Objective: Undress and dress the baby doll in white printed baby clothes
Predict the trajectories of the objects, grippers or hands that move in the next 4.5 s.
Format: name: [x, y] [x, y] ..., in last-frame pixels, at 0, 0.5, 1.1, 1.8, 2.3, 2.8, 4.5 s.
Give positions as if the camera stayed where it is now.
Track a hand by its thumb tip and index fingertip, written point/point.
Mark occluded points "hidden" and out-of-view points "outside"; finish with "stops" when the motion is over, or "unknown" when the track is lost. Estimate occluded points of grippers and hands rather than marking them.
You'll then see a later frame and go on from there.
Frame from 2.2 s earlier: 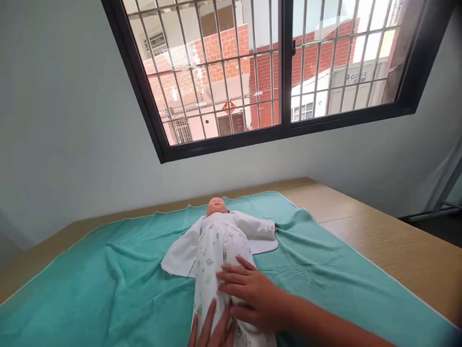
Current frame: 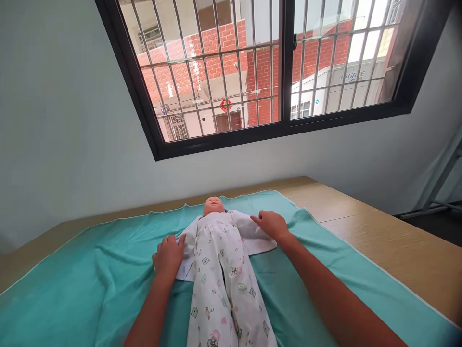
white printed baby shirt: [217, 221] [217, 223] [217, 234] [214, 232] [217, 245] stops
left hand: [183, 236]/[177, 243] [165, 241]/[161, 245] [210, 254]/[209, 242] [183, 252]/[179, 265] [205, 239]/[200, 253] [204, 216]/[206, 212] [217, 257]/[217, 255]
right hand: [253, 216]/[260, 223] [258, 217]/[260, 219] [242, 256]/[246, 244] [245, 234]/[252, 234] [227, 249]/[234, 256] [213, 241]/[206, 226] unknown

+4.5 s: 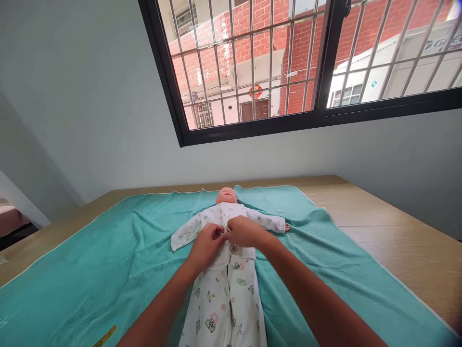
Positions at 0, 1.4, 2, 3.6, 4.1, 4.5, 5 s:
white printed baby shirt: [226, 227] [222, 227] [223, 219] [226, 210] stops
white printed baby pants: [226, 291] [226, 291] [226, 291] [229, 274] [225, 272] [223, 271] [224, 276]
left hand: [223, 236]/[224, 235] [217, 225]/[219, 227] [196, 231]/[193, 238] [216, 233]/[214, 227] unknown

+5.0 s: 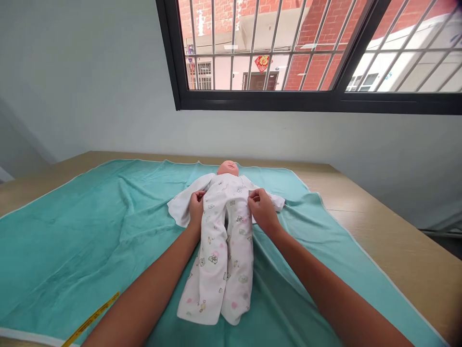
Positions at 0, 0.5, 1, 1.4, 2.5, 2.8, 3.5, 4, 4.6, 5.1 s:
white printed baby shirt: [227, 183] [227, 183] [227, 183] [227, 183] [227, 183] [227, 183] [225, 186] [225, 184] [225, 197] [225, 200]
white printed baby pants: [224, 244] [224, 237] [217, 253] [221, 244] [222, 241] [224, 246] [229, 255] stops
left hand: [208, 194]/[205, 193] [208, 316]/[225, 296] [188, 320]/[202, 320] [194, 314]/[205, 308] [223, 282]/[225, 255] unknown
right hand: [250, 201]/[252, 201] [239, 305]/[235, 308] outside [222, 336]/[218, 314] [242, 338]/[234, 326] unknown

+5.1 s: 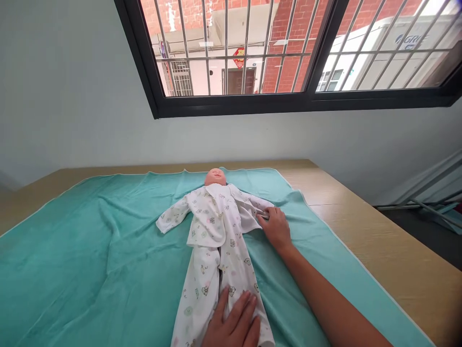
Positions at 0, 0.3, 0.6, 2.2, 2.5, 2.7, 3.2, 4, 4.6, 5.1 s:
left hand: [259, 327]/[259, 323] [269, 315]/[264, 305] [255, 255]/[257, 243] unknown
right hand: [260, 215]/[264, 212] [256, 216]/[258, 220] [256, 217]/[258, 222] [220, 203]/[226, 207] [219, 205]/[224, 208] [214, 214]/[219, 217] [212, 225]/[220, 220] [227, 232]/[223, 234] [223, 226]/[223, 230] [216, 215]/[223, 217]

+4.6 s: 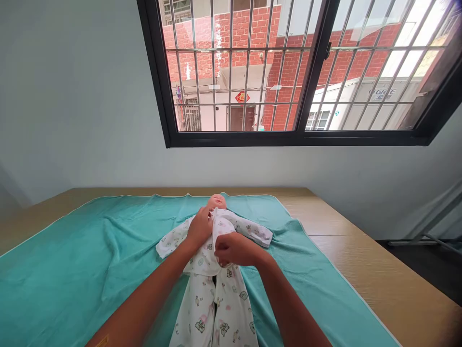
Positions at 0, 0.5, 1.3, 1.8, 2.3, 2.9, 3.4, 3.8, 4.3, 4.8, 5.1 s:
left hand: [209, 218]/[214, 215] [213, 244]/[216, 239] [214, 241]/[214, 245] [214, 239]/[219, 240] [215, 240]/[216, 243] [216, 236]/[216, 234] [213, 242]/[216, 246] [216, 236]/[218, 236] [218, 236]/[217, 239] [218, 233]/[217, 237] [216, 233]/[216, 235]
right hand: [221, 252]/[221, 256] [215, 241]/[221, 243] [220, 238]/[226, 246] [215, 231]/[223, 240] [215, 236]/[223, 243] [218, 236]/[222, 243] [222, 237]/[224, 242] [219, 236]/[223, 243] [221, 236]/[225, 242] [219, 236]/[221, 241] [217, 240]/[220, 237]

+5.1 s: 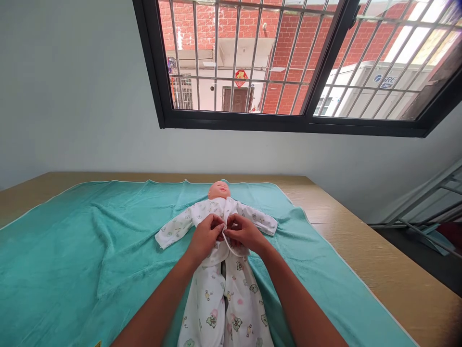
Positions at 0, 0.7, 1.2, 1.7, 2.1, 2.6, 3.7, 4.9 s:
left hand: [225, 224]/[225, 226] [221, 226]/[225, 226] [222, 225]/[221, 223] [214, 211]/[219, 206] [224, 214]/[223, 213] [217, 207]/[214, 213] [222, 204]/[218, 207] [224, 204]/[221, 209]
right hand: [226, 232]/[229, 228] [224, 227]/[225, 227] [226, 230]/[227, 227] [224, 203]/[228, 211] [227, 202]/[230, 209] [224, 210]/[226, 213] [221, 203]/[224, 211] [222, 209]/[222, 209]

